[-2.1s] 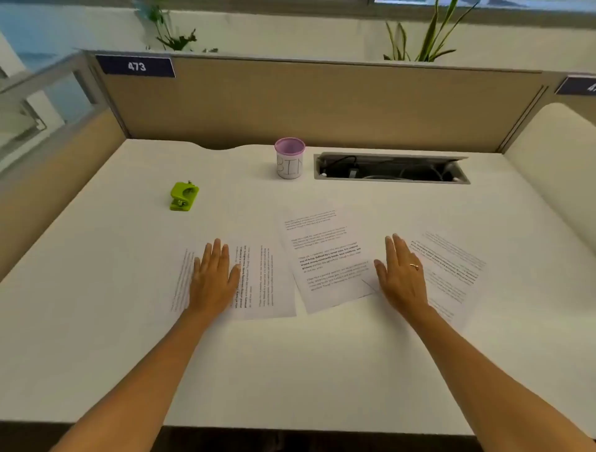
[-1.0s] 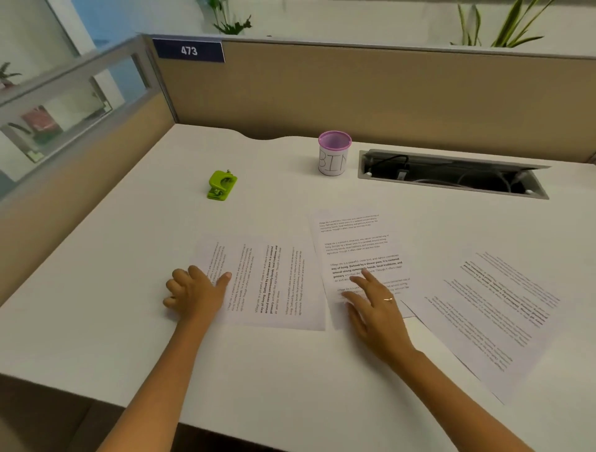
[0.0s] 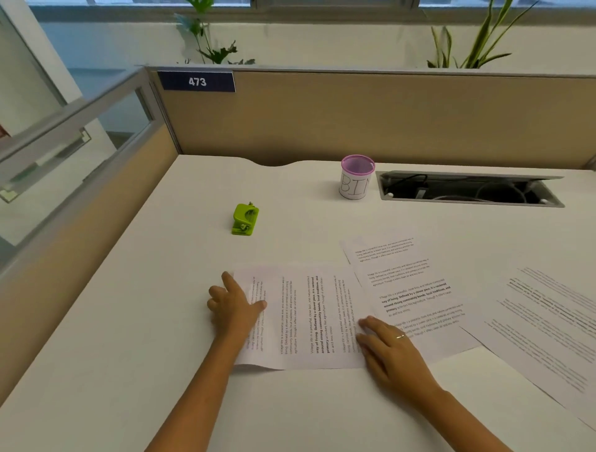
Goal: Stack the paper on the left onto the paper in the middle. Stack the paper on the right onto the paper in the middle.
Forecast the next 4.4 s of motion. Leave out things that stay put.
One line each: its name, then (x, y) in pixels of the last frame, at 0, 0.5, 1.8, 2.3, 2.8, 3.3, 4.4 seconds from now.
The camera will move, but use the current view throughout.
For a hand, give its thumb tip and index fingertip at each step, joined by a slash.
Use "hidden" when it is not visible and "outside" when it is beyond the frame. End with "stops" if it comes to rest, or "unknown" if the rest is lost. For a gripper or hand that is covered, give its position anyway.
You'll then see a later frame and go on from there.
printed paper sheet: (298, 315) (269, 289) (419, 290) (431, 285) (431, 286) (441, 291) (460, 313)
printed paper sheet: (549, 331) (549, 331) (549, 331) (549, 331) (549, 331) (549, 331) (503, 312)
left hand: (265, 301)/(226, 277) (235, 237)/(239, 240) (366, 271)/(351, 257) (370, 263)/(347, 257) (391, 282)/(365, 270) (384, 281)/(363, 267) (364, 290)/(363, 291)
right hand: (365, 345)/(360, 339) (347, 312)/(349, 284) (443, 275)/(451, 279) (438, 278)/(449, 277) (439, 278)/(446, 277) (439, 280)/(445, 270) (520, 301)/(528, 283)

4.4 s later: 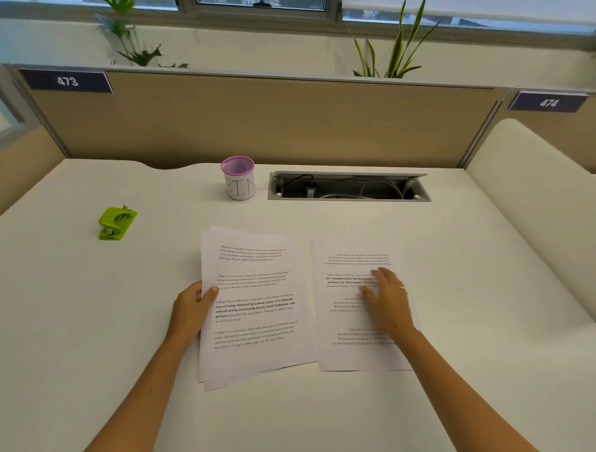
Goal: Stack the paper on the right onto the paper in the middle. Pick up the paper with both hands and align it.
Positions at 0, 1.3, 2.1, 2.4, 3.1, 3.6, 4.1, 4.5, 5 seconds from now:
printed paper sheet: (361, 300) (341, 260) (264, 315) (259, 318) (270, 298) (273, 238) (271, 239) (268, 226) (247, 232)
left hand: (215, 288)/(218, 289) (211, 282)/(211, 275) (209, 270)/(217, 276) (220, 271)/(215, 276) (228, 263)/(232, 257) (223, 222)/(225, 209) (219, 237)/(225, 227) (191, 194)/(123, 129) (180, 199)/(190, 200)
right hand: (362, 287)/(374, 271) (360, 228)/(362, 226) (235, 281)/(222, 273) (258, 277)/(268, 253) (301, 273)/(301, 271) (298, 239)/(302, 228) (293, 255)/(292, 247) (304, 234)/(297, 232) (318, 204)/(315, 195)

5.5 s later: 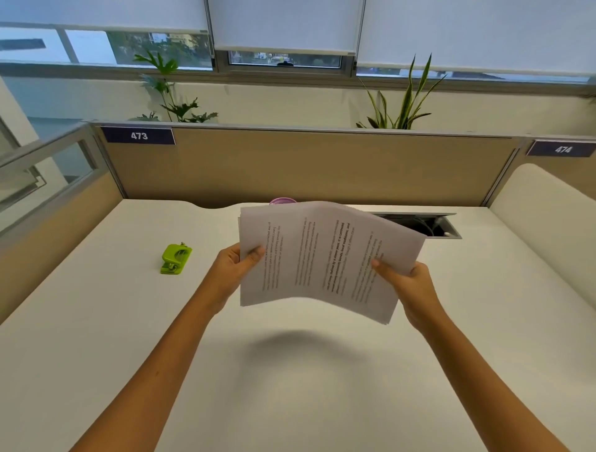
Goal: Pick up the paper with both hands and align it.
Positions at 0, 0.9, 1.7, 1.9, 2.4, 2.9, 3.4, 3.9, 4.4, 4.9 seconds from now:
printed paper sheet: (321, 259) (324, 289) (318, 247) (317, 234) (329, 273) (322, 276) (332, 265) (326, 257) (321, 282) (321, 291)
left hand: (264, 245)/(270, 242) (274, 301)/(271, 292) (291, 240)/(297, 239) (290, 235)/(295, 224) (305, 275)/(302, 266) (293, 286)/(295, 280) (290, 251)/(280, 209) (268, 247)/(274, 238) (277, 289)/(273, 280) (270, 284)/(269, 284)
right hand: (373, 262)/(375, 249) (361, 308)/(365, 294) (387, 228)/(383, 211) (368, 250)/(363, 221) (351, 282)/(351, 272) (352, 292)/(349, 283) (369, 250)/(356, 246) (404, 242)/(397, 222) (367, 288)/(367, 277) (373, 295)/(373, 285)

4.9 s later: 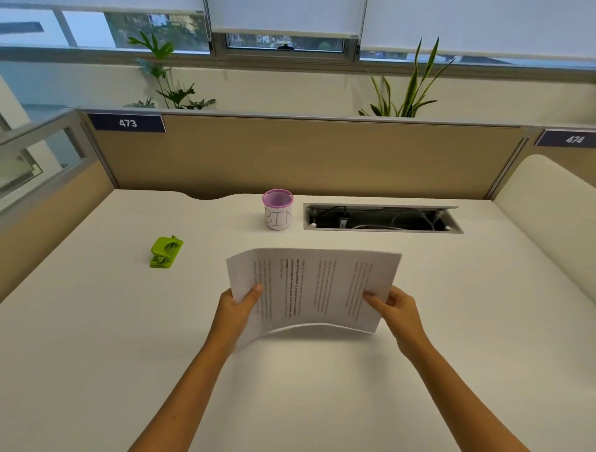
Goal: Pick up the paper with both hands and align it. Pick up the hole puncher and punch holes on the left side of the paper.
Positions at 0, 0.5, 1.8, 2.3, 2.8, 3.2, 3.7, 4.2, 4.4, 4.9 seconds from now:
printed paper sheet: (312, 289) (316, 223) (256, 306) (224, 315) (213, 301) (206, 310) stops
green hole puncher: (166, 252) (166, 252) (166, 252) (160, 252) (155, 287) (154, 306) (157, 308) (162, 318) stops
left hand: (258, 282)/(257, 281) (279, 258)/(282, 249) (132, 254)/(133, 251) (156, 242)/(150, 248) (147, 278)/(144, 289) (147, 295)/(147, 304) (151, 294)/(149, 294) (179, 272)/(174, 257) (176, 273)/(173, 258) (171, 272)/(170, 254)
right hand: (366, 294)/(367, 283) (368, 245)/(373, 234) (284, 305)/(286, 310) (253, 313)/(253, 315) (239, 296)/(240, 300) (234, 302)/(234, 306) stops

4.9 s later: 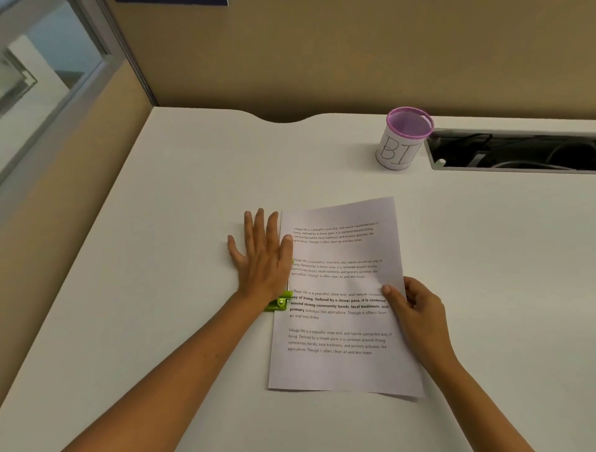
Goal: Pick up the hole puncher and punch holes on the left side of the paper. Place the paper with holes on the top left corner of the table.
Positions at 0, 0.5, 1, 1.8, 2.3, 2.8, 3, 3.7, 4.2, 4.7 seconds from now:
printed paper sheet: (341, 294) (342, 294) (342, 296) (488, 249) (479, 271) (436, 281) (406, 267) (178, 206) (172, 182) (178, 180)
green hole puncher: (279, 297) (280, 295) (279, 297) (276, 283) stops
left hand: (284, 237)/(273, 210) (285, 236)/(276, 212) (289, 244)/(270, 221) (434, 253)/(449, 240) (438, 294)/(444, 280) (397, 321)/(395, 310) (368, 312)/(365, 301) (120, 245)/(114, 235) (125, 204)/(122, 197) (132, 199)/(120, 196)
right hand: (386, 286)/(385, 292) (387, 284)/(386, 292) (385, 290)/(386, 289) (577, 314)/(568, 273) (541, 325)/(543, 298) (474, 347)/(476, 331) (455, 340)/(450, 322) (218, 243)/(228, 234) (189, 212)/(206, 200) (194, 209)/(222, 199)

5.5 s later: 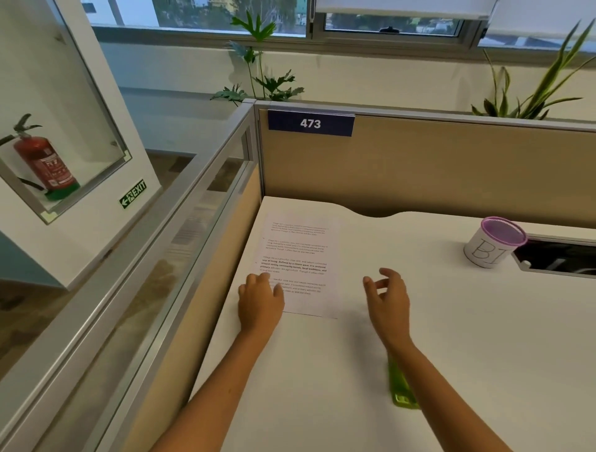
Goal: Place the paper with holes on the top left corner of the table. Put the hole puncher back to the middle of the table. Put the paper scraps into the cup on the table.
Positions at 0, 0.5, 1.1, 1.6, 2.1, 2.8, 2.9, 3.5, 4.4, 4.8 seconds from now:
green hole puncher: (402, 384) (411, 375) (386, 366) (400, 374) (377, 315) (380, 297) stops
left hand: (276, 282)/(266, 272) (417, 364)/(389, 348) (379, 367)/(395, 364) (392, 376)/(414, 372) (374, 313)/(372, 313) (386, 285)/(362, 276) (395, 297)/(370, 269) (381, 342)/(373, 311) (376, 391)/(368, 362) (376, 391)/(367, 361)
right hand: (368, 278)/(380, 269) (501, 394)/(502, 380) outside/(541, 446) outside (538, 444)/(528, 438) (515, 425)/(509, 418) (515, 426)/(509, 417) (485, 413)/(481, 404) (451, 395)/(438, 383) (428, 412)/(413, 406)

